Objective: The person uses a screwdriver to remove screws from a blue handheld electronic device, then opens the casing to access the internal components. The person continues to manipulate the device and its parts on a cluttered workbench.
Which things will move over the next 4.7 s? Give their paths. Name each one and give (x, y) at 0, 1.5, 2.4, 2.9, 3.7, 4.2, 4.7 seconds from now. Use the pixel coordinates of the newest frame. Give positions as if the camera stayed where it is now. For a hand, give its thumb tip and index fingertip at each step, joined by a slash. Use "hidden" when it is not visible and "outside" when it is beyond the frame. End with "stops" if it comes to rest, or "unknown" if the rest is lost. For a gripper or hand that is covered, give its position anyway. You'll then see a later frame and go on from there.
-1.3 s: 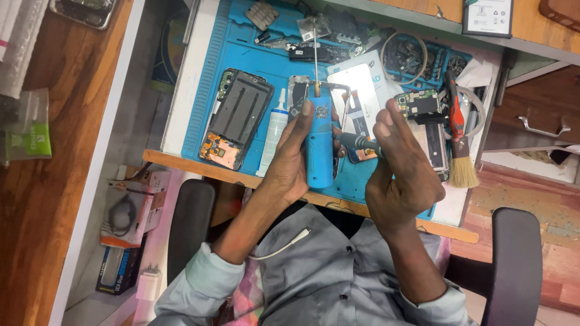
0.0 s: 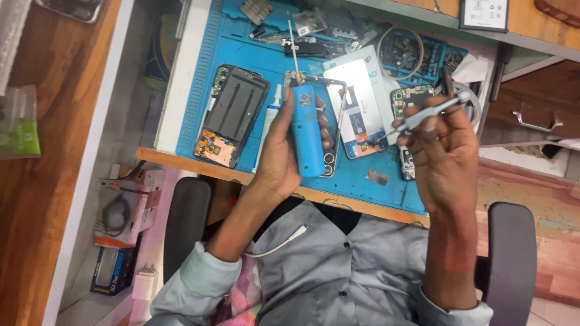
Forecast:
blue handheld rotary tool with metal rod: (307, 130) (329, 150) stops
grey metal precision screwdriver: (426, 115) (357, 151) (357, 146) (355, 144) (355, 145) (384, 140) (355, 155)
left hand: (283, 91)/(320, 104) (310, 113)/(340, 116) (311, 114)/(341, 123) (309, 112)/(341, 124) (308, 111)/(341, 124) (309, 110)/(340, 122) (318, 121)/(338, 120)
right hand: (431, 116)/(428, 100) (337, 153)/(367, 139) (350, 151)/(367, 127) (369, 142)/(368, 117) (381, 147)/(373, 120) (374, 145)/(435, 109) (354, 151)/(363, 136)

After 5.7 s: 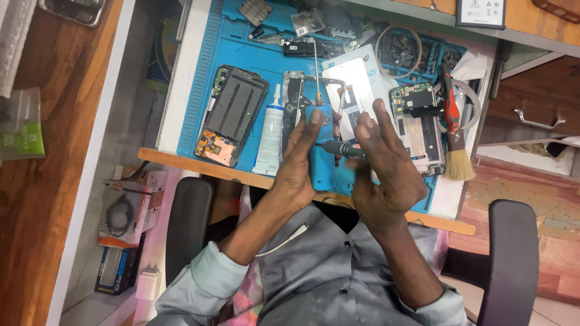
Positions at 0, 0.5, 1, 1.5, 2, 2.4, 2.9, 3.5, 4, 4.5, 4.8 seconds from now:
blue handheld rotary tool with metal rod: (321, 148) (318, 146) (319, 146) (314, 144) (309, 140) stops
grey metal precision screwdriver: (348, 149) (342, 147) (352, 145) (350, 168) (334, 175) (336, 176) (333, 176) (382, 152) (355, 169) (346, 173) (349, 171)
left hand: (313, 116)/(331, 117) (306, 113)/(329, 116) (303, 112)/(329, 116) (296, 113)/(322, 114) (286, 107)/(314, 110) (285, 109)/(316, 111) (286, 106)/(314, 110) (273, 101)/(308, 108) stops
right hand: (360, 148)/(359, 127) (369, 142)/(356, 124) (351, 144)/(374, 121) (354, 166)/(365, 139) (356, 164)/(339, 158) (328, 188)/(342, 161) (351, 171)/(339, 162) (372, 159)/(422, 122) (342, 169)/(370, 144) (347, 168)/(357, 162) (355, 166)/(364, 160)

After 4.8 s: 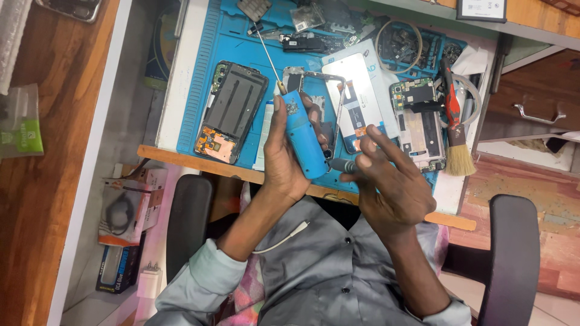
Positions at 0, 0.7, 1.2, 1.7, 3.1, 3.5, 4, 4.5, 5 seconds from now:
blue handheld rotary tool with metal rod: (304, 135) (304, 135) (309, 144) (320, 153) (360, 141) (360, 147) (357, 149) (365, 152) (351, 150)
grey metal precision screwdriver: (349, 167) (354, 167) (387, 163) (419, 167) stops
left hand: (272, 100)/(307, 106) (272, 103)/(305, 103) (310, 113)/(306, 91) (302, 115)/(320, 107) (350, 198)/(371, 145) (345, 201)/(369, 154) (342, 184)/(370, 164) (349, 198)/(373, 172) (356, 178)/(357, 98)
right hand: (355, 162)/(363, 156) (353, 167)/(372, 150) (380, 182)/(381, 142) (357, 178)/(342, 159) (358, 169)/(360, 135) (357, 189)/(359, 136) (362, 199)/(355, 141) (364, 197)/(355, 141) (337, 199)/(369, 131)

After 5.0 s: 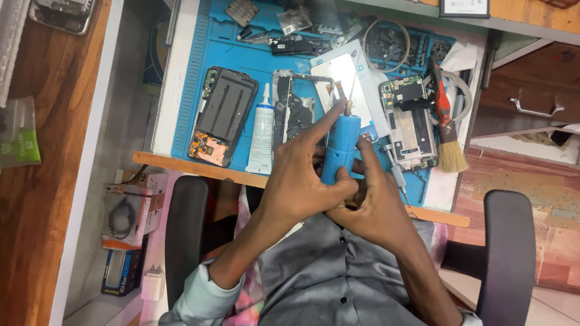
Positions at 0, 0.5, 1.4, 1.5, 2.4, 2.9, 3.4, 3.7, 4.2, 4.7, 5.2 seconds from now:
blue handheld rotary tool with metal rod: (340, 150) (350, 149) (361, 159) (361, 156) (338, 157) (336, 157) (324, 165) (324, 162) (326, 160) stops
grey metal precision screwdriver: (396, 172) (396, 172) (396, 172) (396, 172) (410, 166) (416, 163) (377, 154) (368, 168) (359, 172) stops
left hand: (344, 178)/(341, 99) (362, 164)/(354, 111) (364, 166)/(359, 121) (365, 166)/(357, 118) (350, 167)/(345, 131) (349, 168)/(342, 132) (345, 169)/(343, 142) (336, 165)/(340, 141) (337, 163)/(337, 139) (334, 160)/(331, 139) (334, 159)/(331, 139)
right hand: (329, 199)/(359, 130) (332, 196)/(362, 138) (331, 202)/(363, 148) (330, 200)/(363, 144) (364, 169)/(377, 155) (422, 170)/(426, 153) (397, 150)/(440, 122) (393, 170)/(420, 156) (378, 164)/(388, 165) (404, 156)/(396, 160) (393, 153)/(398, 153)

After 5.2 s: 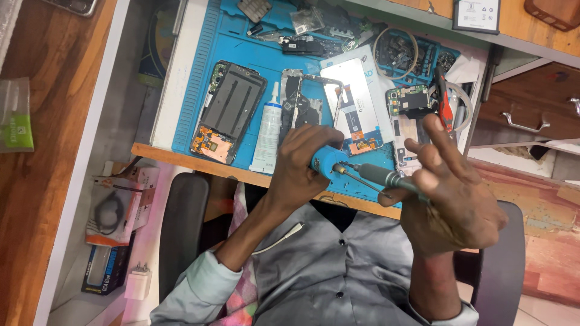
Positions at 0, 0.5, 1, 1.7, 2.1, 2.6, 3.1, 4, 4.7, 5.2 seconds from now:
blue handheld rotary tool with metal rod: (327, 161) (327, 160) (329, 161) (332, 163) (332, 163) (335, 166) (312, 139) (340, 153) stops
grey metal precision screwdriver: (390, 178) (395, 174) (404, 165) (392, 170) (379, 167) (375, 173) (381, 170) (427, 153) (420, 160) (411, 167)
left hand: (339, 163)/(338, 142) (339, 163)/(337, 144) (344, 157)/(337, 139) (340, 163)/(337, 142) (337, 162)/(338, 139) (337, 164)/(340, 143) (337, 136)/(321, 112) (355, 170)/(343, 129) (355, 165)/(342, 128) (352, 164)/(342, 127)
right hand: (406, 161)/(417, 162) (426, 155)/(436, 153) (401, 162)/(454, 140) (357, 177)/(363, 158) (362, 162)/(361, 154) (354, 166)/(361, 159) (365, 172)/(369, 162) (416, 148)/(500, 128) (410, 157)/(481, 148) (397, 163)/(461, 158)

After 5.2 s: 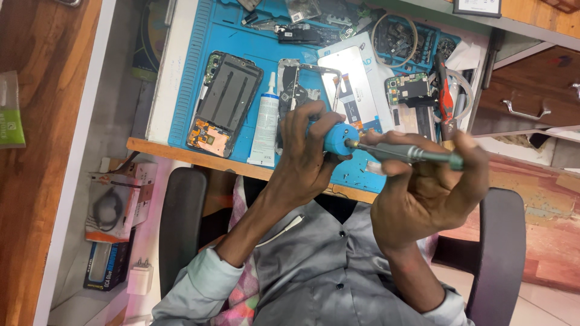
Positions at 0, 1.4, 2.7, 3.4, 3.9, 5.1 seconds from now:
blue handheld rotary tool with metal rod: (339, 139) (330, 134) (329, 132) (311, 123) (325, 134) (341, 143)
grey metal precision screwdriver: (411, 154) (403, 151) (448, 124) (414, 141) (368, 166) (364, 178)
left hand: (350, 154)/(339, 116) (342, 144)/(333, 112) (341, 144)/(331, 110) (322, 135)/(311, 89) (318, 121)/(323, 92) (351, 159)/(329, 102)
right hand: (396, 151)/(462, 144) (434, 141)/(464, 121) (445, 134)/(481, 94) (423, 137)/(415, 130) (341, 174)/(343, 162) (346, 185)/(351, 170)

